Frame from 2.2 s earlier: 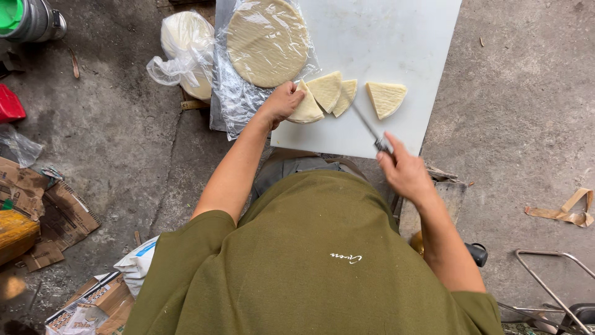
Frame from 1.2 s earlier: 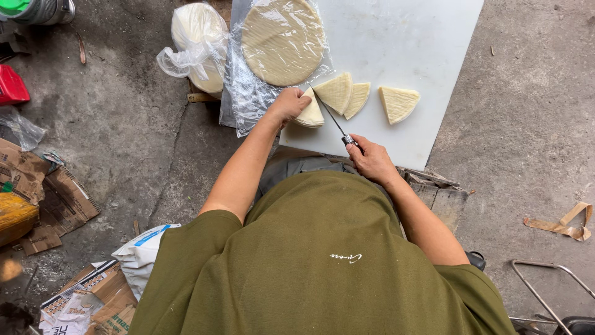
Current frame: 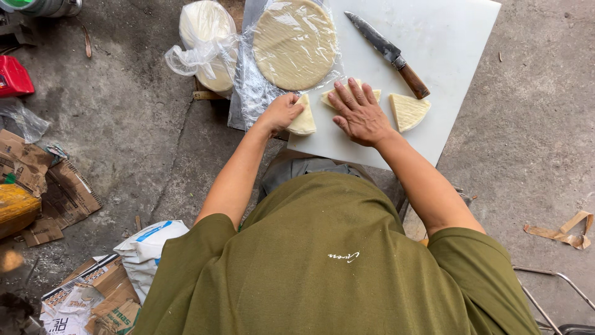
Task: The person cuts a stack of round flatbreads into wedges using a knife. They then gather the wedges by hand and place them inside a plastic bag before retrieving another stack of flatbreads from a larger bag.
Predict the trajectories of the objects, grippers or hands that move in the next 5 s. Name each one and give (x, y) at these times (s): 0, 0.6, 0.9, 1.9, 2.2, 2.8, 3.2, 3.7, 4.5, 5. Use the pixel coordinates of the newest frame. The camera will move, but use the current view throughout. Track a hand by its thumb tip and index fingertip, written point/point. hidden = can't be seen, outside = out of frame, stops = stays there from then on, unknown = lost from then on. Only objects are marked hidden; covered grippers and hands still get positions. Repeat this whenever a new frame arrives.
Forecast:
stack of flatbread wedges: (302, 117) (296, 126) (326, 111) (346, 102) (363, 108) (361, 111) (357, 111) (414, 118) (410, 122) (403, 120)
flatbread wedge: (335, 94) (336, 94) (348, 92) hidden hidden hidden hidden hidden hidden hidden
small flatbread wedge: (375, 96) (359, 110) (353, 115) hidden hidden hidden hidden hidden hidden hidden
left hand: (304, 107)/(303, 107) (294, 115)/(295, 113) (318, 102)/(318, 100) (335, 104)/(334, 106) (330, 98)/(332, 107) (339, 104)/(338, 106) (340, 104)/(338, 107) (342, 104)/(339, 106) (243, 50)/(222, 48) (228, 58)/(227, 62)
right hand: (335, 118)/(332, 92) (332, 106)/(338, 81) (355, 102)/(359, 95) (347, 102)/(363, 97) (367, 104)/(367, 102) (362, 111)/(378, 109) (355, 112)/(371, 109) (415, 115)/(427, 110) (403, 119)/(425, 120) (395, 120)/(416, 116)

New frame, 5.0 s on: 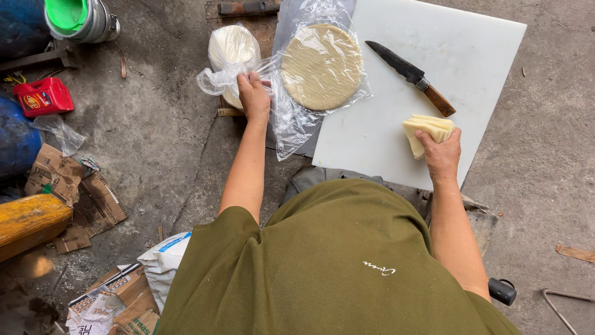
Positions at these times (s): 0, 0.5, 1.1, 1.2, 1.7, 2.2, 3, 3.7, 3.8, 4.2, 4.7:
stack of flatbread wedges: (426, 132) (431, 136) (417, 143) (418, 140) (394, 138) (328, 92) (381, 108) (443, 160) (443, 160) (447, 163) (439, 168)
clear plastic bag: (270, 79) hidden hidden hidden (270, 104) (260, 90) (253, 88) (294, 117) (316, 114) (377, 82) (368, 88)
left hand: (254, 72)/(253, 75) (325, 106)/(323, 94) (404, 147)/(393, 104) (406, 152)/(398, 104) (307, 96)/(274, 81) (240, 92)/(241, 94) (341, 65)/(350, 79) (281, 69)/(284, 78) (307, 58)/(310, 61) (339, 130)/(340, 101) (334, 127)/(334, 126)
right hand: (417, 132)/(439, 129) (439, 136)/(435, 120) (424, 146)/(414, 126) (419, 147)/(413, 126) (396, 137)/(393, 123) (325, 87)/(326, 74) (392, 101)/(382, 89) (457, 160)/(449, 143) (455, 160)/(447, 142) (461, 161)/(453, 146) (454, 168)/(443, 150)

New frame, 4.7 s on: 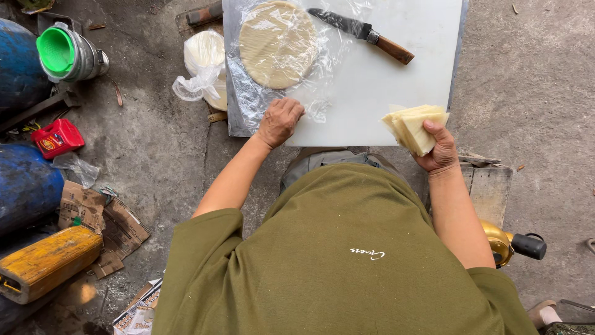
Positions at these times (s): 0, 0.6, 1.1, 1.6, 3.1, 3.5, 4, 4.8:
stack of flatbread wedges: (416, 128) (384, 138) (386, 131) (411, 128) (415, 75) (407, 38) (397, 64) (378, 85)
clear plastic bag: (324, 65) (343, 52) (352, 54) (344, 44) (426, 40) (422, 83) (405, 87) (383, 108)
left hand: (302, 112)/(301, 110) (361, 100)/(356, 98) (370, 96)/(367, 98) (356, 76)/(349, 76) (393, 125)/(401, 117) (437, 176)/(450, 158) (415, 127)/(398, 100) (338, 88)/(339, 92)
right hand: (427, 123)/(418, 108) (389, 141)/(365, 112) (385, 131)/(373, 107) (415, 127)/(405, 103) (412, 75)/(426, 36) (389, 47)/(421, 3) (391, 61)/(416, 33) (381, 92)/(379, 78)

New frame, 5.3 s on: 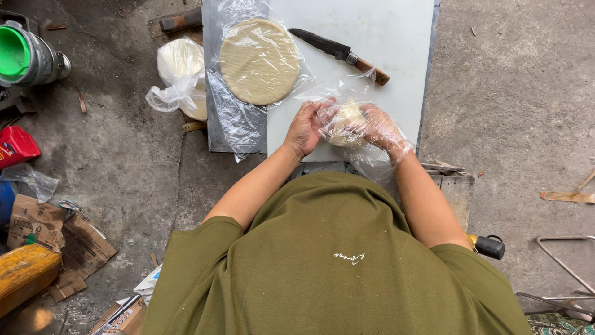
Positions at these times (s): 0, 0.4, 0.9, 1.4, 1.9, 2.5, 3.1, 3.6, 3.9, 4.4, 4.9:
knife with wooden handle: (341, 53) (341, 53) (341, 53) (341, 53) (341, 53) (341, 53) (341, 53) (330, 45) (341, 34) (370, 54) (370, 54)
stack of flatbread wedges: (346, 125) (358, 118) (343, 94) (371, 47) outside (417, 7) outside stops
clear plastic bag: (358, 126) (354, 118) (338, 101) (375, 84) (411, 27) (411, 47) (407, 37) stops
crumpled clear plastic bag: (238, 119) (238, 119) (238, 119) (238, 119) (238, 119) (238, 119) (238, 119) (238, 119) (238, 119) (235, 116) (250, 116)
left hand: (316, 105)/(319, 105) (310, 107)/(312, 109) (384, 158)/(381, 124) (393, 160)/(404, 148) (391, 91)/(409, 75) (387, 53)/(399, 26) (358, 61)/(367, 41) (294, 132)/(294, 117) (250, 124)/(238, 112) (232, 119)/(225, 123) (248, 123)/(243, 119)
right hand: (345, 130)/(356, 112) (366, 110)/(363, 104) (367, 108)/(349, 98) (377, 69)/(373, 62) (423, 2)/outside (399, 49)/(414, 36) (400, 103)/(402, 102) (348, 76)/(356, 60) (362, 72)/(368, 68) (304, 110)/(302, 82) (262, 118)/(261, 116)

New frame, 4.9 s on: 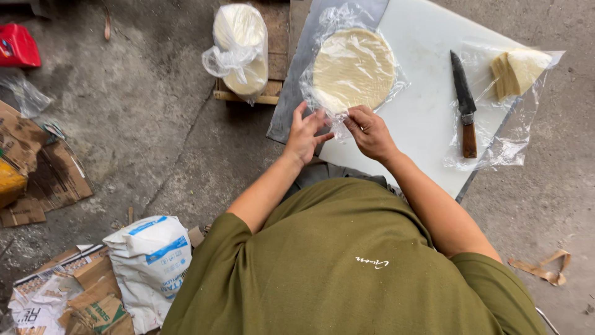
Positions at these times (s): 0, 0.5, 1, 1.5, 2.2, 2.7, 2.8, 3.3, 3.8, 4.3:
stack of round flatbreads: (353, 72) (348, 72) (348, 72) (348, 76) (384, 42) (346, 80) stops
clear plastic wrapper: (355, 73) (351, 74) (351, 74) (351, 77) (383, 38) (348, 81) (348, 81) (348, 81) (353, 80) (345, 81)
crumpled clear plastic bag: (325, 112) (326, 108) (313, 120) (296, 112) (324, 78) (308, 58) stops
left hand: (319, 116)/(307, 107) (300, 102)/(302, 103) (295, 117)/(297, 117) (284, 124)/(269, 113) (305, 105)/(305, 95) (306, 104)/(301, 91) (307, 108)/(303, 95) (308, 118)/(307, 105) (320, 130)/(326, 114) (312, 105)/(311, 92)
right hand: (347, 122)/(346, 119) (374, 109)/(373, 100) (342, 138)/(339, 116) (328, 121)/(338, 90) (385, 85)/(388, 74) (371, 134)/(377, 133) (413, 150)/(419, 157) (456, 187)/(471, 198) (349, 125)/(348, 101) (358, 113)/(355, 103)

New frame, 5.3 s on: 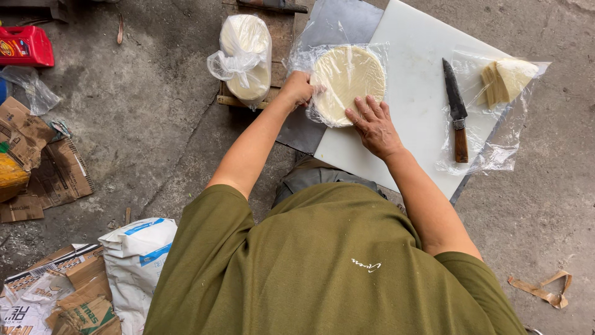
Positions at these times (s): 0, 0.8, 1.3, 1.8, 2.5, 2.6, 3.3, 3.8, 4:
stack of round flatbreads: (348, 85) (336, 90) (333, 93) (318, 100) (265, 79) (310, 86) (377, 104) stops
clear plastic wrapper: (346, 85) (335, 90) (342, 90) (343, 95) (404, 98) stops
left hand: (325, 88)/(320, 89) (307, 92)/(303, 93) (296, 99)/(301, 92) (284, 104)/(286, 103) (230, 115)/(233, 106) (270, 111)/(277, 105) (278, 95)/(273, 87) (249, 79)/(208, 95) (247, 76)/(210, 96)
right hand: (355, 125)/(346, 111) (389, 119)/(383, 112) (383, 79)/(391, 63) (389, 74)/(382, 77) (415, 76)/(433, 68) (405, 87)/(407, 75) (384, 105)/(396, 82) (346, 85)/(353, 53) (353, 90)/(363, 57)

